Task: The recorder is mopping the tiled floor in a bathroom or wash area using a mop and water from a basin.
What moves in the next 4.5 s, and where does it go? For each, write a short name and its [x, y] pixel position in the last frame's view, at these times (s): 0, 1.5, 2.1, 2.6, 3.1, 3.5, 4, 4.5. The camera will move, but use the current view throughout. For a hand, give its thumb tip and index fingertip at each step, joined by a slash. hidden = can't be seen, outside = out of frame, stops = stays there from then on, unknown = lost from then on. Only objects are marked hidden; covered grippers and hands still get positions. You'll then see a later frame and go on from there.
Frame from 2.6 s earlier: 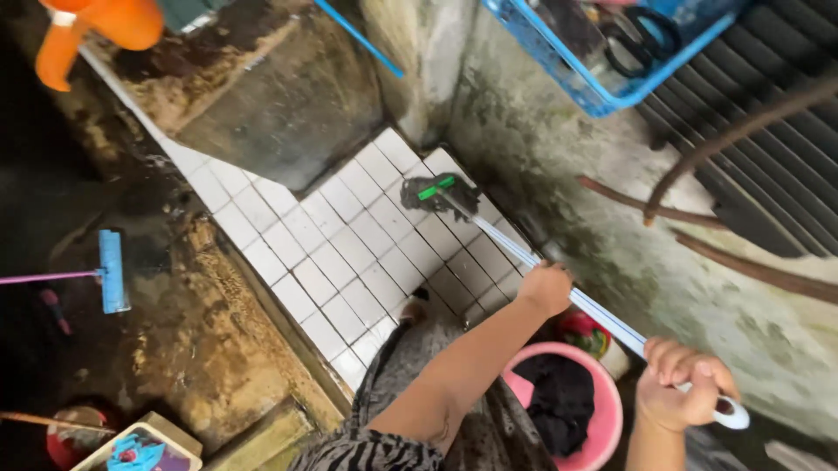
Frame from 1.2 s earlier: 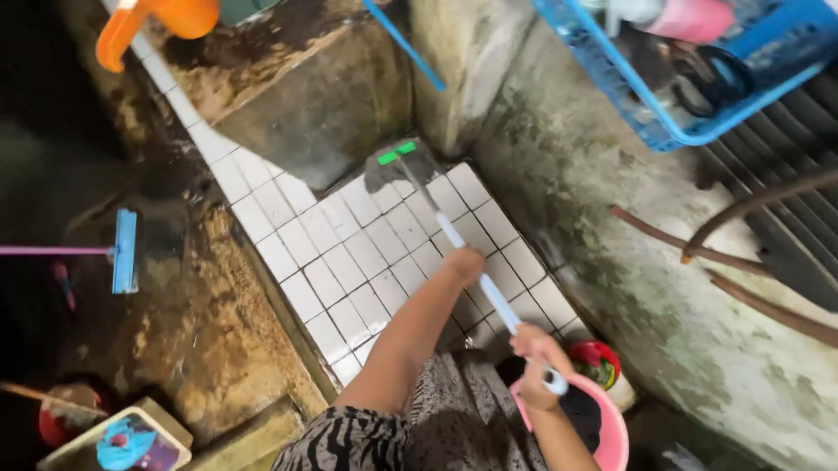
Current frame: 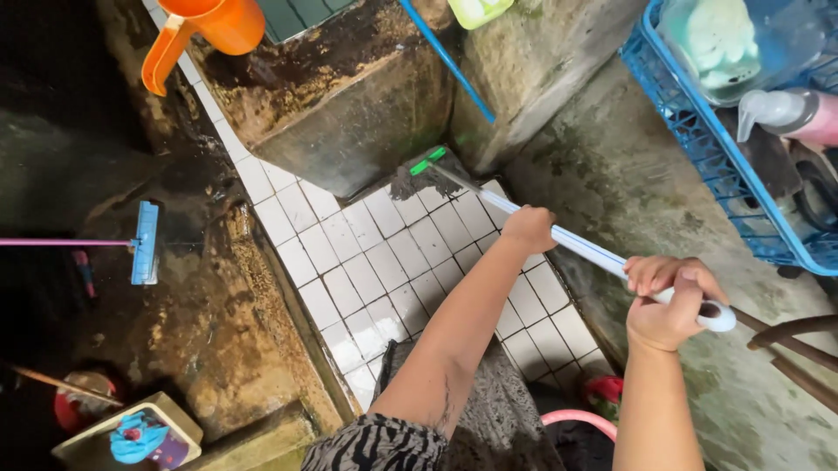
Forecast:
grey string mop with green clamp and white handle: [500, 204] [545, 412] outside [486, 400] outside [445, 408] outside outside
left hand: [553, 237]/[550, 230] [565, 437]/[560, 434] outside [501, 404]/[502, 398] outside [464, 417]/[465, 406] outside outside
right hand: [689, 270]/[664, 290] outside outside outside outside outside outside outside

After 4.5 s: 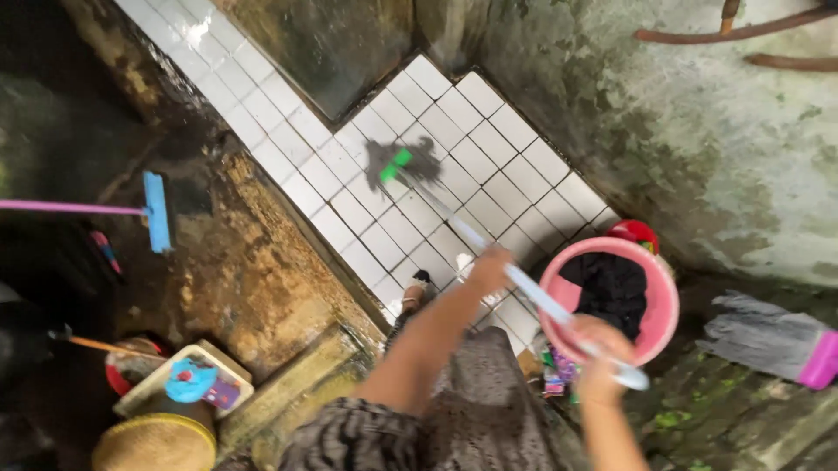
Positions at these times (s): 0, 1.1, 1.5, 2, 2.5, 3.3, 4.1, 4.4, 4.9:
grey string mop with green clamp and white handle: [471, 238] [434, 215] [455, 229] [549, 316] [514, 229] [547, 277] [295, 155] [303, 150] [212, 179]
left hand: [512, 279]/[512, 259] [467, 259]/[469, 244] [482, 274]/[481, 272] [569, 372]/[568, 372] [517, 270]/[519, 271] [597, 325]/[598, 318] [345, 191]/[341, 172] [370, 164]/[359, 160] [283, 189]/[282, 185]
right hand: [598, 340]/[579, 339] [519, 310]/[511, 304] [534, 364]/[531, 354] outside [541, 375]/[543, 365] [732, 431]/[711, 433] [351, 195]/[344, 197] [381, 141]/[373, 149] [233, 193]/[231, 197]

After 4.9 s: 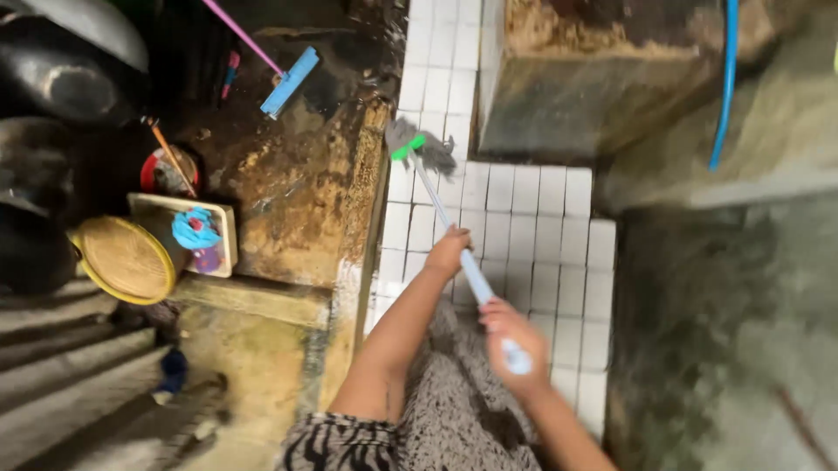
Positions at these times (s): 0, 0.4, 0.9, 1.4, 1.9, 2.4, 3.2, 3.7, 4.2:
grey string mop with green clamp and white handle: [445, 220] [403, 151] [325, 266] [293, 309] [333, 218] [288, 337] [375, 273] [358, 184] [360, 197]
left hand: [467, 247]/[470, 245] [462, 170]/[457, 165] [390, 242]/[380, 239] [349, 269]/[345, 269] [390, 186]/[387, 187] [351, 282]/[347, 283] [421, 226]/[420, 233] [445, 159]/[442, 156] [428, 159]/[430, 171]
right hand: [498, 323]/[493, 323] [496, 195]/[484, 202] [395, 169]/[392, 176] [328, 186]/[329, 195] [469, 166]/[469, 165] [300, 215]/[308, 230] [507, 126]/[516, 149] [449, 103]/[457, 126] [416, 22]/[425, 55]

